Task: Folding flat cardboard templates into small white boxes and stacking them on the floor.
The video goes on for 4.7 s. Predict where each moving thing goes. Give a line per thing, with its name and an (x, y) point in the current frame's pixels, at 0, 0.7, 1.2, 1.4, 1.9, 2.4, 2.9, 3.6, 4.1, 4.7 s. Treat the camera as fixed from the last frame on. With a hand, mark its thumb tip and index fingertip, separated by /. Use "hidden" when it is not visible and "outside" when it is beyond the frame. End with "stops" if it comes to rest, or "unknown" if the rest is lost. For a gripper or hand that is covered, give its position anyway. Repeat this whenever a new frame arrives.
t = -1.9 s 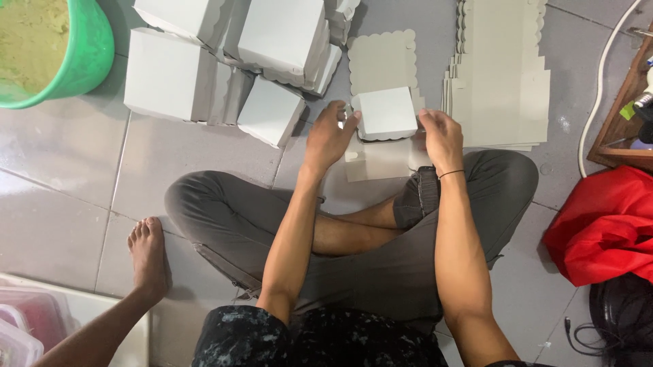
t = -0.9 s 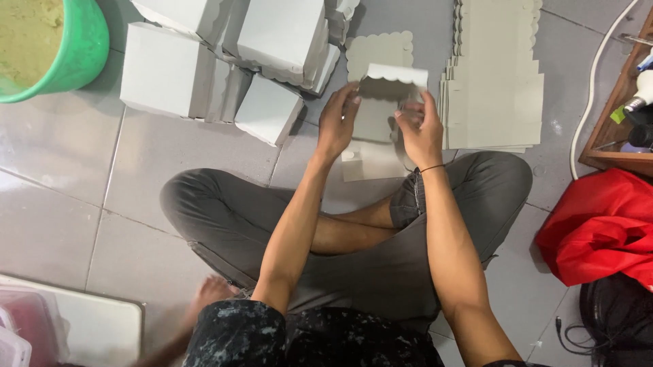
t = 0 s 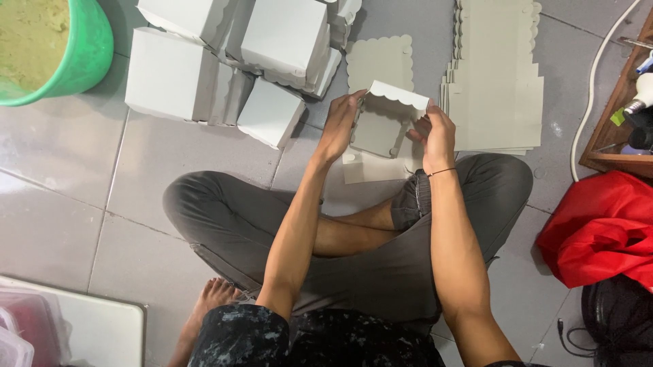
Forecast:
small white cardboard box: (388, 119) (383, 129) (384, 110) (384, 109) (385, 103) (342, 136) (263, 106) stops
scalloped cardboard box template: (381, 100) (381, 100) (381, 100) (381, 100) (381, 100) (381, 100) (381, 100) (400, 90) (393, 85) (392, 85)
left hand: (352, 96)/(367, 92) (367, 129)/(348, 112) (365, 119)/(354, 126) (365, 118)/(352, 123) (366, 117)/(360, 106) (331, 155)/(306, 147) (280, 136)/(259, 139) (376, 141)/(358, 107) (354, 141)/(344, 129) (365, 165)/(368, 151)
right hand: (429, 108)/(420, 105) (396, 131)/(420, 116) (396, 124)/(405, 126) (398, 123)/(406, 125) (395, 119)/(409, 108) (421, 108)/(401, 99) (405, 112)/(398, 106) (417, 129)/(430, 123) (416, 123)/(434, 111) (387, 162)/(394, 151)

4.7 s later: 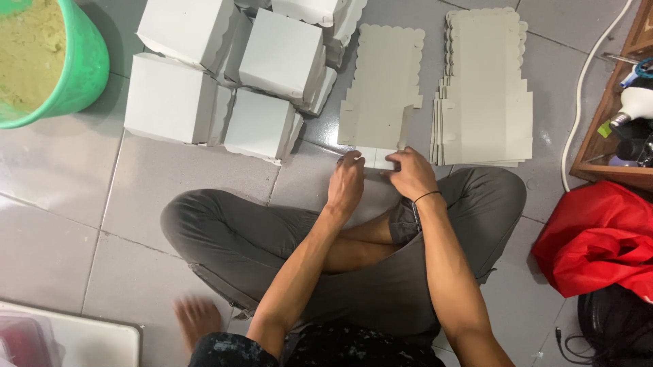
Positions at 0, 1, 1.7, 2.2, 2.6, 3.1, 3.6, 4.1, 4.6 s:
scalloped cardboard box template: (384, 100) (377, 97) (386, 99) (383, 97) (383, 99) (382, 99) (378, 102) (368, 110) (368, 105)
left hand: (359, 178)/(362, 164) (360, 143)/(348, 136) (359, 141)/(349, 127) (360, 142)/(349, 129) (359, 144)/(350, 132) (364, 154)/(361, 145) (358, 156)/(355, 151) (330, 152)/(331, 154) (375, 159)/(370, 149)
right hand: (381, 174)/(388, 163) (367, 146)/(370, 135) (365, 149)/(367, 138) (365, 150)/(366, 140) (365, 151)/(362, 143) (371, 155)/(366, 150) (370, 154)/(360, 148) (399, 150)/(414, 138) (389, 148)/(394, 137)

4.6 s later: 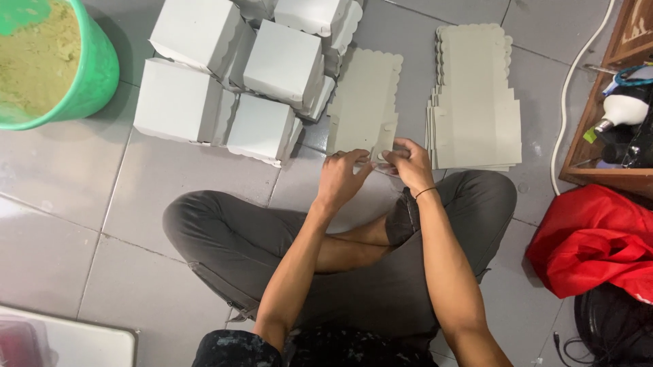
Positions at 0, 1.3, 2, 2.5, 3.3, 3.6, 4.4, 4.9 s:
scalloped cardboard box template: (363, 112) (365, 103) (366, 106) (367, 111) (374, 130) (374, 133) (388, 135) (391, 140)
left hand: (372, 164)/(366, 155) (376, 162)/(369, 155) (371, 160)/(375, 150) (365, 164)/(371, 159) (349, 160)/(353, 135) (348, 157)/(354, 130) (364, 161)/(373, 133) (360, 159)/(356, 151)
right hand: (385, 155)/(390, 144) (377, 155)/(386, 145) (381, 159)/(382, 148) (383, 162)/(381, 155) (393, 159)/(387, 144) (392, 159)/(392, 137) (401, 137)/(398, 134) (378, 153)/(378, 146)

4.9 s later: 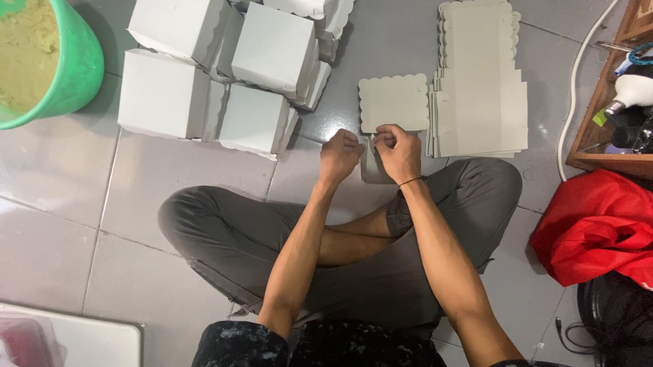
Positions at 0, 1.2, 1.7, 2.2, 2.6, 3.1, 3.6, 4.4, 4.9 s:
scalloped cardboard box template: (391, 127) (396, 128) (391, 128) (357, 112) (353, 116) (356, 118) (360, 119) (356, 119) (360, 126)
left hand: (359, 148)/(355, 140) (365, 146)/(366, 142) (370, 146)/(362, 149) (334, 131)/(334, 139) (374, 126)/(363, 130) (370, 131)/(373, 128) (371, 133)/(373, 130) (376, 134)/(375, 132) (372, 146)/(371, 143)
right hand: (378, 141)/(378, 134) (376, 146)/(372, 141) (374, 146)/(371, 142) (388, 134)/(397, 119) (385, 138)/(387, 123) (384, 136)/(388, 127) (385, 138)/(388, 131) (382, 136)/(385, 128) (380, 139)/(385, 141)

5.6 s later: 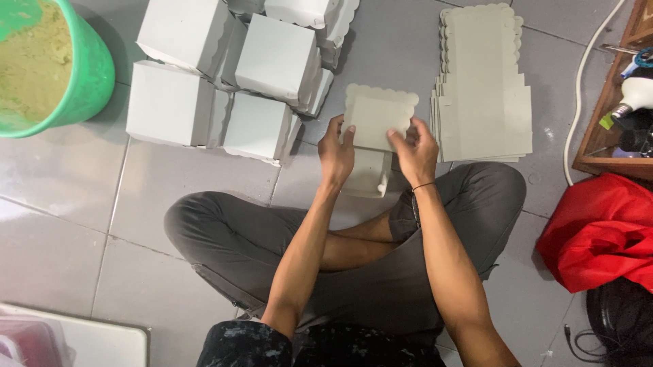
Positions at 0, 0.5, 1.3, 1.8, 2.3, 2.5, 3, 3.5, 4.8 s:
scalloped cardboard box template: (374, 141) (369, 149) (364, 167) (364, 167) (365, 167) (364, 167) (363, 166) (357, 164) (354, 168)
left hand: (350, 128)/(348, 115) (379, 130)/(367, 109) (376, 137)/(372, 130) (379, 138)/(374, 131) (377, 139)/(375, 133) (377, 140)/(374, 134) (377, 141)/(375, 137) (373, 137)/(375, 131) (368, 138)/(371, 135)
right hand: (391, 131)/(408, 120) (396, 125)/(402, 113) (387, 133)/(394, 122) (387, 132)/(394, 128) (386, 131)/(394, 128) (386, 133)/(392, 130) (382, 135)/(388, 131) (386, 133)/(391, 128) (370, 141)/(378, 127)

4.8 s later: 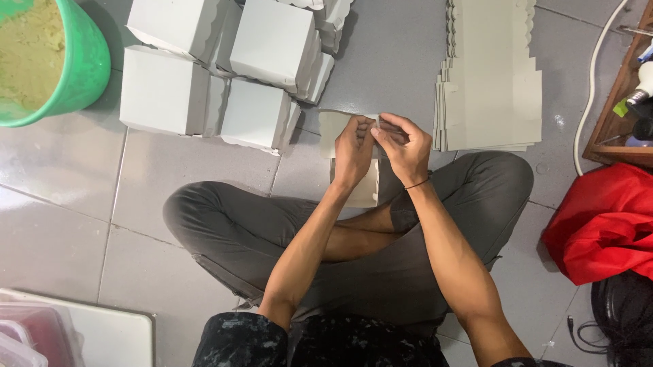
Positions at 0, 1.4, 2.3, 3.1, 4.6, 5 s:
scalloped cardboard box template: (356, 157) (381, 156) (380, 156) (380, 157) (383, 133) (388, 133)
left hand: (371, 126)/(374, 123) (373, 124)/(382, 116) (377, 125)/(379, 121) (379, 128)/(383, 121) (349, 126)/(358, 105) (353, 132)/(365, 112)
right hand: (373, 130)/(382, 115) (399, 125)/(393, 114) (386, 124)/(387, 113) (390, 125)/(392, 115) (404, 117)/(408, 107) (413, 119)/(413, 108)

